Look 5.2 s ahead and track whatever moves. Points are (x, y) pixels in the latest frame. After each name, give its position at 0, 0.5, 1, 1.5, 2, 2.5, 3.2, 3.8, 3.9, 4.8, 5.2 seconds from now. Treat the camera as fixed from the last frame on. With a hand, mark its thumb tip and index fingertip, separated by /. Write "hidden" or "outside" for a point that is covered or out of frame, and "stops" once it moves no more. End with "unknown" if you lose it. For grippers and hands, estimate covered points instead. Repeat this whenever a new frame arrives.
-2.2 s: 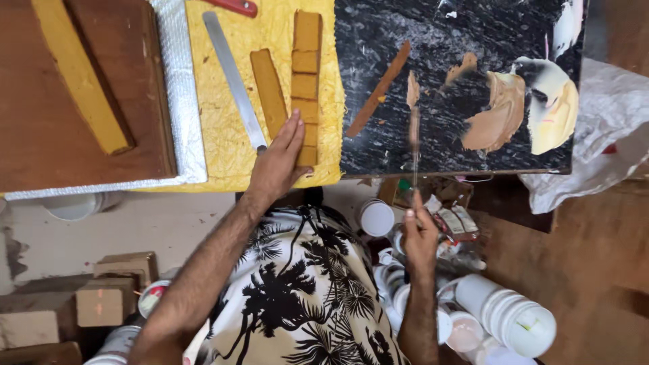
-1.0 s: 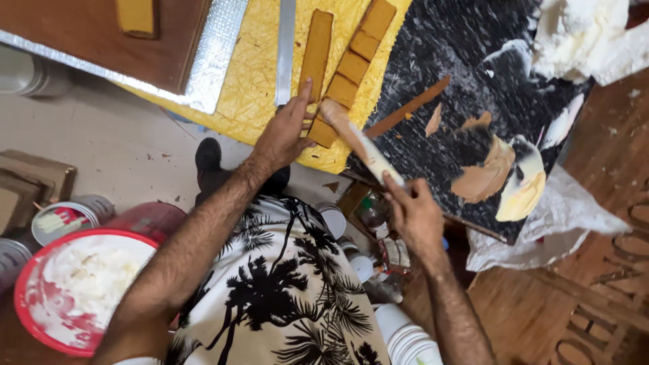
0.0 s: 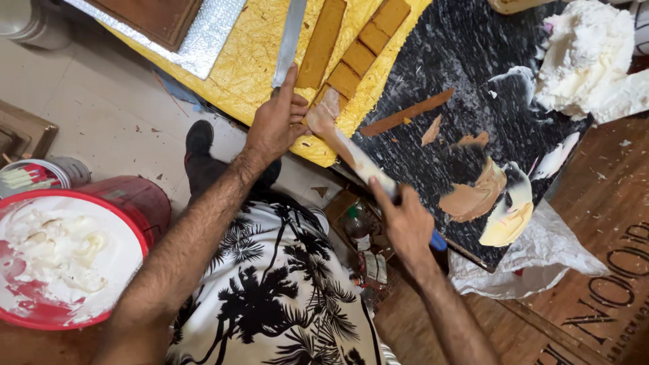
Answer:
blue-handled palette knife: (370, 170) (363, 169) (382, 137) (380, 156) (444, 163) (443, 182) stops
short yellow cake strip: (321, 43) (321, 43) (321, 43) (321, 43) (321, 43) (321, 43) (349, 53) (364, 146) (371, 137) (355, 98) (349, 96)
left hand: (309, 130)/(295, 66) (309, 123)/(294, 61) (313, 126)/(298, 59) (316, 125)/(299, 58) (350, 175)/(330, 93) (349, 180)/(330, 92) (341, 65)/(341, 35) (348, 160)/(357, 140) (337, 160)/(344, 146) (334, 168)/(345, 119) (328, 172)/(349, 117)
right hand: (393, 204)/(375, 184) (380, 198)/(372, 181) (394, 172)/(389, 154) (397, 188)/(389, 172) (400, 185)/(419, 170) (336, 194)/(337, 181) (368, 212)/(383, 194) (382, 132)/(407, 105) (385, 128)/(406, 102) (354, 92)/(364, 59) (354, 95)/(352, 77)

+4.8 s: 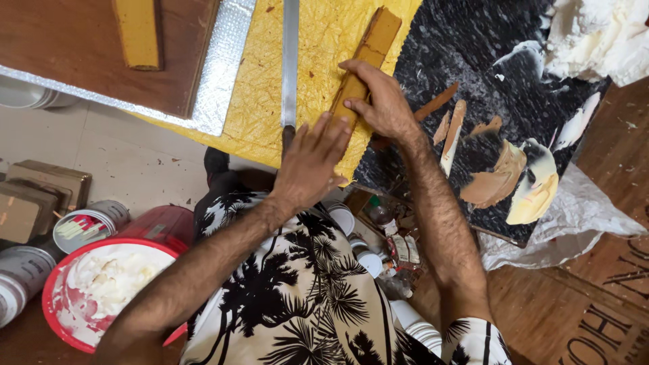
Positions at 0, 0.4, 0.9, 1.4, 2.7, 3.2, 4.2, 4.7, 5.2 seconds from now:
blue-handled palette knife: (448, 157) (448, 157) (448, 157) (448, 157) (448, 157) (448, 157) (448, 157) (463, 176) (522, 220)
long dark-handled knife: (290, 76) (290, 76) (290, 76) (290, 76) (296, 77) (307, 62) stops
long layered cake strip with brown crust: (365, 66) (365, 66) (365, 66) (365, 66) (333, 87) (345, 84) (360, 92) stops
small yellow cake offcut: hidden hidden hidden (403, 153) (404, 158) (404, 158) (404, 158) (400, 155) (415, 120)
left hand: (342, 178)/(341, 130) (339, 183)/(345, 127) (353, 177)/(352, 117) (351, 176)/(349, 113) (295, 161)/(279, 114) (327, 140)/(329, 104) (339, 184)/(348, 121) (397, 176)/(404, 148) (417, 129)/(433, 118)
right hand: (343, 102)/(344, 68) (344, 104)/(338, 88) (351, 102)/(349, 96) (404, 154)/(411, 140) (326, 107)/(342, 93) (312, 176)/(331, 136) (399, 186)/(415, 167) (428, 203)/(438, 191) (486, 240)/(499, 228)

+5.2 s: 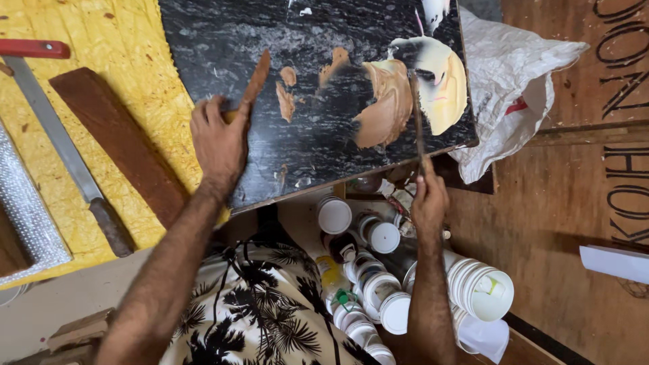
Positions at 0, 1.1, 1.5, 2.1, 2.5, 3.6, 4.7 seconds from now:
blue-handled palette knife: (420, 142) (293, 195) outside (11, 226) outside (51, 307) (181, 192)
small yellow cake offcut: (231, 117) (129, 95) stops
left hand: (241, 123)/(244, 102) outside outside outside outside outside (49, 247)/(23, 201)
right hand: (421, 175)/(426, 154) (299, 219)/(306, 200) (30, 251)/(41, 229) (45, 280)/(59, 251) (40, 325)/(37, 290) (80, 362)/(94, 322) (207, 216)/(205, 206)

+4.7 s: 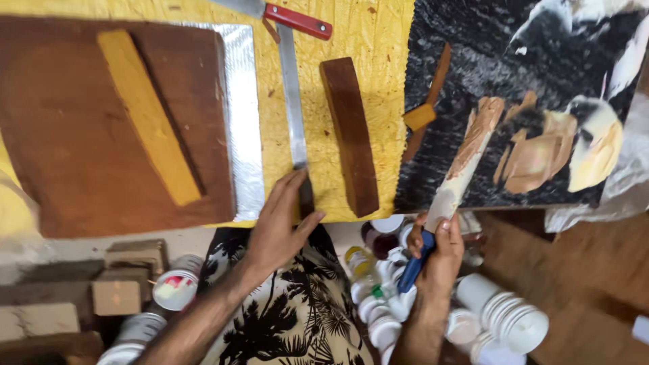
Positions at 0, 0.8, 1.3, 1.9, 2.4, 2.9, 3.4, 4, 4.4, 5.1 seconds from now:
blue-handled palette knife: (446, 198) (499, 175) (487, 178) (425, 215) (406, 175) (437, 155) (450, 122) (492, 150) (495, 140) (495, 140)
long layered cake strip with brown crust: (351, 135) (398, 117) (411, 114) (395, 131) (365, 140) (365, 140) (365, 140) (387, 130) (373, 123) (258, 110)
left hand: (323, 216)/(299, 172) (401, 190)/(352, 142) (407, 186)/(365, 135) (409, 183)/(363, 136) (395, 192)/(338, 143) (380, 179)/(313, 134) (388, 174)/(317, 131) (396, 173)/(347, 161) (376, 171)/(327, 167) (250, 243)/(229, 228)
right hand: (449, 219)/(437, 209) (491, 204)/(497, 187) (480, 213)/(485, 194) (425, 248)/(427, 220) (422, 209)/(417, 189) (481, 176)/(443, 166) (464, 143)/(443, 124) (487, 182)/(498, 158) (407, 129)/(381, 124) (270, 122)/(275, 107)

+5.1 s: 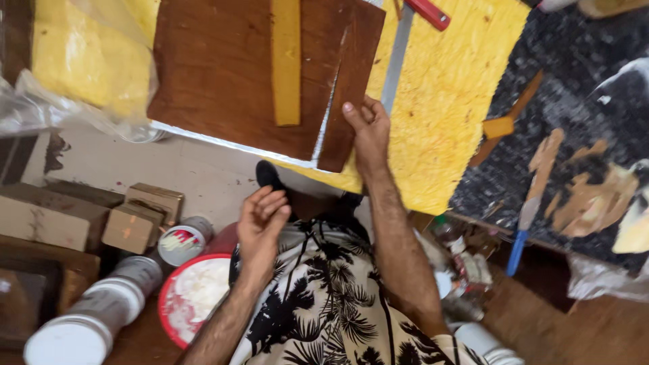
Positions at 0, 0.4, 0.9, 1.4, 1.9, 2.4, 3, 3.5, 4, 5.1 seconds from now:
long layered cake strip with brown crust: (351, 86) (349, 92) (355, 87) (344, 98) (343, 69) (344, 73) (302, 126) (233, 142) (246, 161) (246, 161)
long yellow cake strip: (286, 49) (286, 49) (286, 49) (286, 49) (286, 49) (286, 49) (286, 49) (286, 49) (286, 49) (269, 84)
large brown cake slab on foil board: (248, 59) (248, 59) (248, 59) (248, 59) (248, 59) (249, 45) (237, 55) (233, 51) (251, 59) (251, 59)
left hand: (286, 207)/(269, 186) (232, 119)/(209, 79) (267, 138)/(226, 68) (254, 101)/(228, 49) (329, 42)/outside outside outside (272, 26)/outside (285, 174)/(302, 123) (185, 22)/outside
right hand: (348, 103)/(354, 92) (340, 119)/(364, 105) (329, 173)/(331, 146) (334, 155)/(347, 120) (346, 69)/(362, 36) (364, 52)/(380, 30) (296, 159)/(330, 129) (322, 175)/(348, 140) (315, 171)/(330, 126) (311, 112)/(306, 71)

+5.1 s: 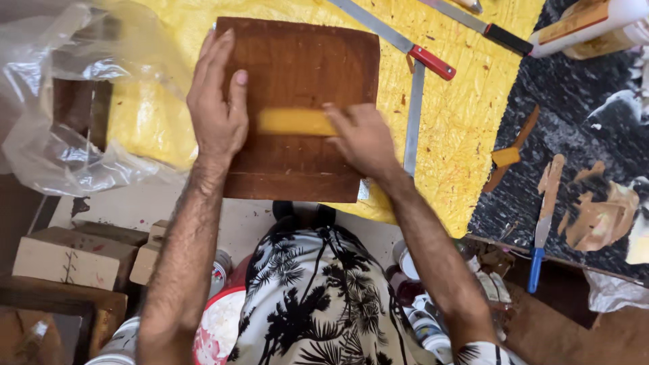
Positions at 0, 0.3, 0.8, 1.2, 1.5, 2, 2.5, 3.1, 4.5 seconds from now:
long dark-handled knife: (413, 137) (413, 137) (413, 137) (413, 137) (413, 137) (413, 137) (402, 147) (380, 199) (342, 230)
long yellow cake strip: (302, 122) (430, 107) (442, 141) (442, 141) (442, 141) (442, 141) (442, 141) (442, 141) hidden
left hand: (251, 76)/(240, 41) (302, 88)/(290, 49) (304, 88)/(303, 54) (312, 127)/(303, 83) (288, 211)/(301, 154) (320, 208)/(325, 157) (337, 209)/(346, 164) (343, 210)/(347, 161) (342, 206)/(349, 160)
right hand: (337, 144)/(334, 110) (409, 113)/(428, 92) (307, 80)/(323, 47) (302, 120)/(315, 80) (326, 208)/(328, 159) (333, 205)/(342, 154) (390, 214)/(411, 192) (366, 260)/(368, 256) (335, 297)/(337, 304)

